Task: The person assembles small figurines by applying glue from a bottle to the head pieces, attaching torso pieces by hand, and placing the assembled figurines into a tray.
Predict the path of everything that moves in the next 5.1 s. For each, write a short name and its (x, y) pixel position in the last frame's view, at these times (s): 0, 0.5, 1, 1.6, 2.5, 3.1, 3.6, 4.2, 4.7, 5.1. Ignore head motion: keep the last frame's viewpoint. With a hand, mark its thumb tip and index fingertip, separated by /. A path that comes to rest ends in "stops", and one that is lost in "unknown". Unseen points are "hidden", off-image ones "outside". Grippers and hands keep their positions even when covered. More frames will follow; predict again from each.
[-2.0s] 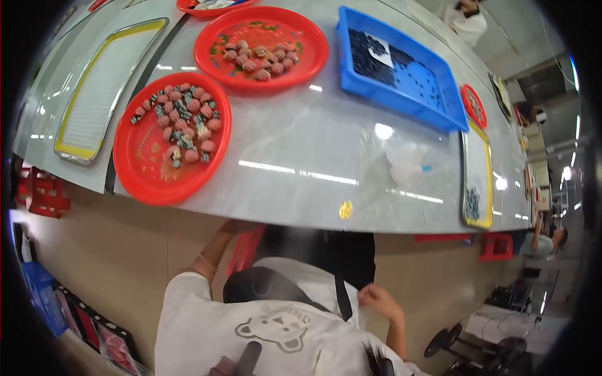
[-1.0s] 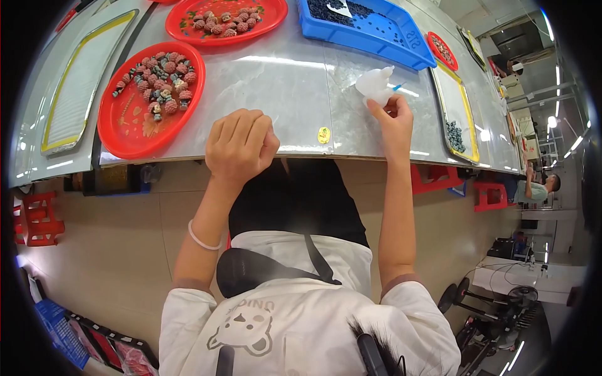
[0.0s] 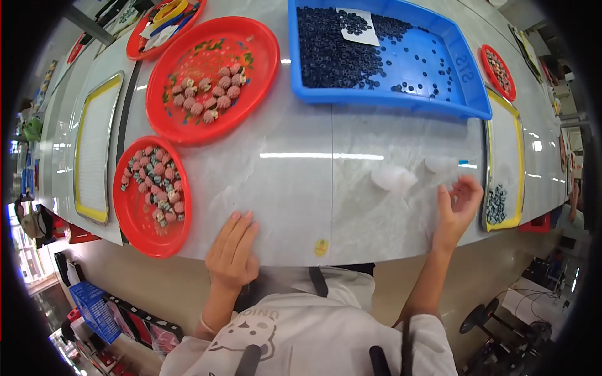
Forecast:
white translucent squeeze bottle: (393, 179) (398, 179) (224, 31) outside (249, 2) stops
large red patterned plate: (213, 80) (213, 80) (213, 80) (213, 80) (213, 80) (213, 80) (208, 77) (272, 120) stops
blue plastic bin of dark parts: (388, 56) (388, 56) (388, 56) (388, 56) (388, 56) (387, 44) (396, 22) (396, 29) stops
left hand: (245, 243)/(253, 225) (248, 242)/(252, 228) (253, 246)/(256, 233) (251, 253)/(256, 240) (250, 246)/(254, 237) (253, 238)/(241, 205) (244, 153)/(223, 116) (287, 219)/(290, 190) (183, 218)/(171, 202) (191, 210)/(185, 192)
right hand: (437, 188)/(458, 173) (381, 182)/(394, 161) (217, 41)/(233, 16) (259, 1)/outside (286, 100)/(290, 60) (335, 131)/(365, 81) (369, 70)/(385, 30) (443, 241)/(453, 226) (438, 191)/(459, 166) (433, 196)/(446, 176)

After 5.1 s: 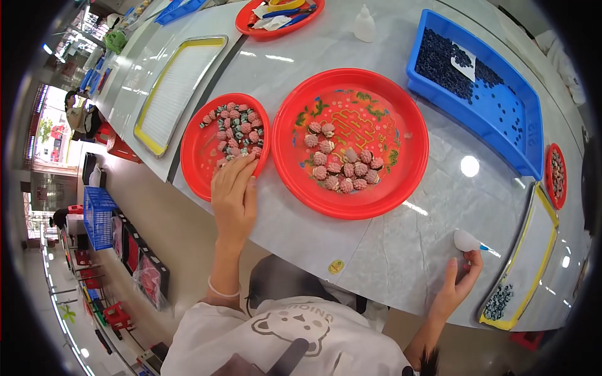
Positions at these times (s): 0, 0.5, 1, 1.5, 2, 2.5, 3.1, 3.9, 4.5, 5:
left hand: (251, 179)/(253, 162) (251, 167)/(254, 151) (337, 165)/(333, 124) (369, 216)/(387, 164) (363, 201)/(382, 163) (370, 202)/(395, 163) (371, 204)/(369, 181) (395, 239)/(400, 236) (402, 239)/(391, 235) (362, 184)/(362, 167)
right hand: (454, 261)/(472, 248) (465, 258)/(484, 244) (463, 246)/(469, 235) (460, 247)/(471, 238) (465, 247)/(475, 240) (466, 247)/(477, 237) (469, 247)/(478, 238) stops

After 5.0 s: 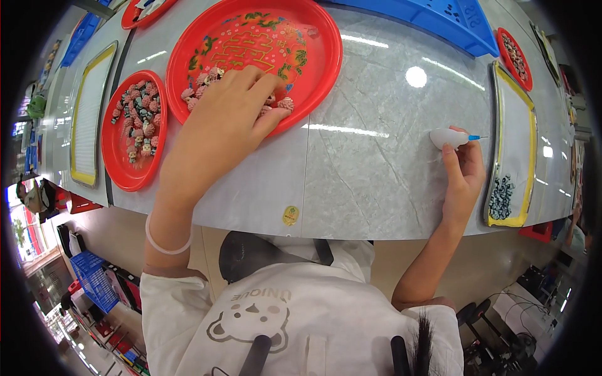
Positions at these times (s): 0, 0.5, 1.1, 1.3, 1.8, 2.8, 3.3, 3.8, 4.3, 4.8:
large red patterned plate: (254, 64) (254, 66) (305, 75) stops
smaller red plate of assembled figurines: (134, 130) (134, 130) (134, 130) (134, 130) (140, 126) (164, 107) stops
empty metal tray with yellow tape: (90, 113) (90, 113) (90, 113) (90, 113) (90, 113) (88, 121) (95, 128) (102, 120) (101, 115) (103, 121)
left hand: (278, 109)/(272, 91) (245, 103)/(229, 72) (299, 131)/(304, 93) (227, 113)/(219, 80) (175, 128)/(166, 108) (100, 162)/(89, 155) (116, 173)/(105, 161) (125, 175)/(114, 160) (116, 172)/(109, 158) (231, 129)/(255, 101)

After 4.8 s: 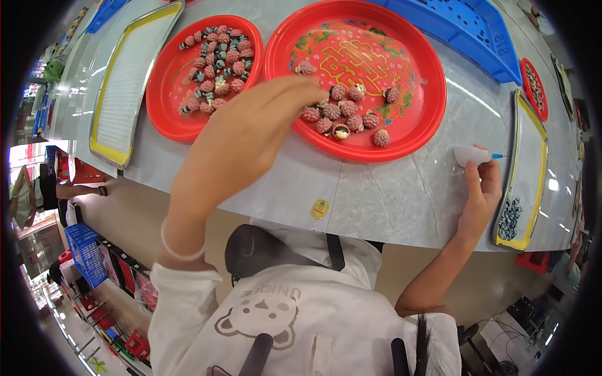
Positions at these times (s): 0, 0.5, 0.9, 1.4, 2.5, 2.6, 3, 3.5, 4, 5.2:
glue bottle with blue needle tip: (472, 156) (471, 156) (467, 177) (451, 209) (443, 202) (438, 200) (431, 231) (468, 213) (465, 173) (463, 173)
figurine head with pink bumpy hat: hidden hidden (354, 198) (364, 208) (363, 196) (363, 196) (365, 196) (361, 192) (345, 195) (352, 197)
left hand: (279, 112)/(308, 89) (303, 82)/(321, 67) (353, 203)/(362, 179) (359, 210)/(368, 188) (364, 203)/(365, 179) (364, 204)/(364, 180) (366, 201)/(365, 180) (363, 195)/(364, 176) (343, 200)/(343, 177) (346, 201)/(346, 180)
right hand: (472, 162)/(475, 150) (471, 164)/(474, 150) (472, 181)/(470, 161) (467, 221)/(453, 182) (457, 213)/(461, 173) (453, 216)/(459, 173) (423, 261)/(466, 213) (478, 251)/(492, 199) (456, 182)/(480, 170) (513, 215)/(517, 207)

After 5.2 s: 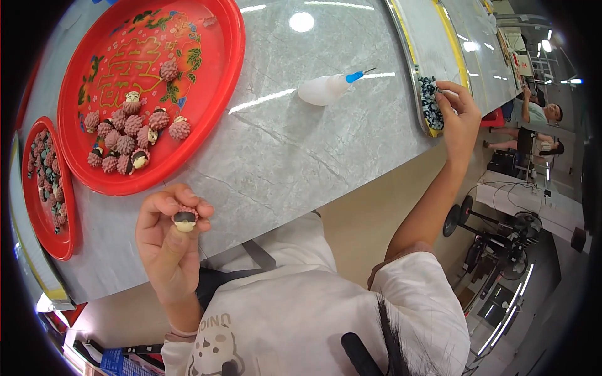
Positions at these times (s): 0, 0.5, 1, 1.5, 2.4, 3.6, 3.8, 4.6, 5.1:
figurine head with pink bumpy hat: (185, 219) (186, 220) (205, 226) (204, 245) (196, 248) (222, 260) (223, 265) (205, 271) hidden
blue-gray figurine torso: hidden (456, 99) (346, 167) (230, 242) (213, 241) (235, 261) (235, 265) (208, 288) hidden
left hand: (176, 232)/(172, 204) (176, 233)/(173, 204) (195, 238)/(198, 194) (192, 259)/(197, 210) (205, 283)/(188, 227) (210, 280)/(217, 238) (217, 284)/(219, 244) (214, 319)/(213, 240) (50, 209)/(33, 178)
right hand: (440, 96)/(440, 85) (466, 101)/(461, 85) (376, 172)/(346, 151) (236, 262)/(239, 225) (223, 248)/(213, 239) (241, 292)/(257, 239) (241, 296)/(253, 229) (241, 320)/(248, 225) (252, 244)/(270, 200)

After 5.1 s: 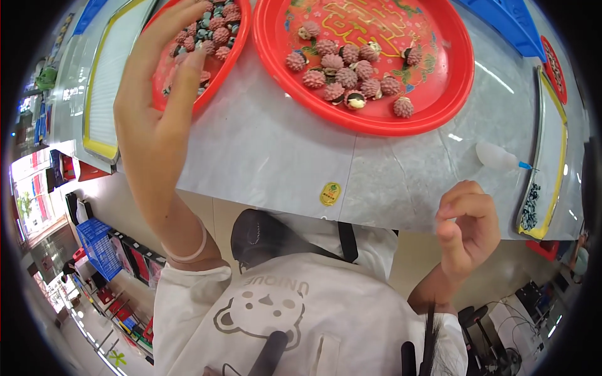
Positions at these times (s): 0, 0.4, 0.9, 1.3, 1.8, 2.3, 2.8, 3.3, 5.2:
glue bottle with blue needle tip: (497, 156) (497, 156) (490, 155) (513, 197) (505, 208) (506, 207) (505, 203) (505, 211) (501, 163)
figurine head with pink bumpy hat: (309, 31) (317, 38) (406, 186) (412, 199) (418, 189) (419, 191) (417, 184) (415, 179) (391, 190)
left hand: (215, 54)/(221, 6) (309, 42)/(325, 30) (405, 200)/(407, 170) (408, 211)/(419, 177) (421, 204)/(419, 170) (423, 195)/(427, 155) (418, 191)/(421, 152) (413, 186)/(419, 148) (392, 190)/(381, 165)
right hand: (428, 237)/(449, 212) (483, 219)/(486, 213) (481, 164)/(497, 139) (521, 215)/(517, 171) (528, 227)/(513, 175) (532, 227)/(515, 178) (536, 237)/(518, 176) (532, 256)/(535, 192) (532, 204)/(538, 191)

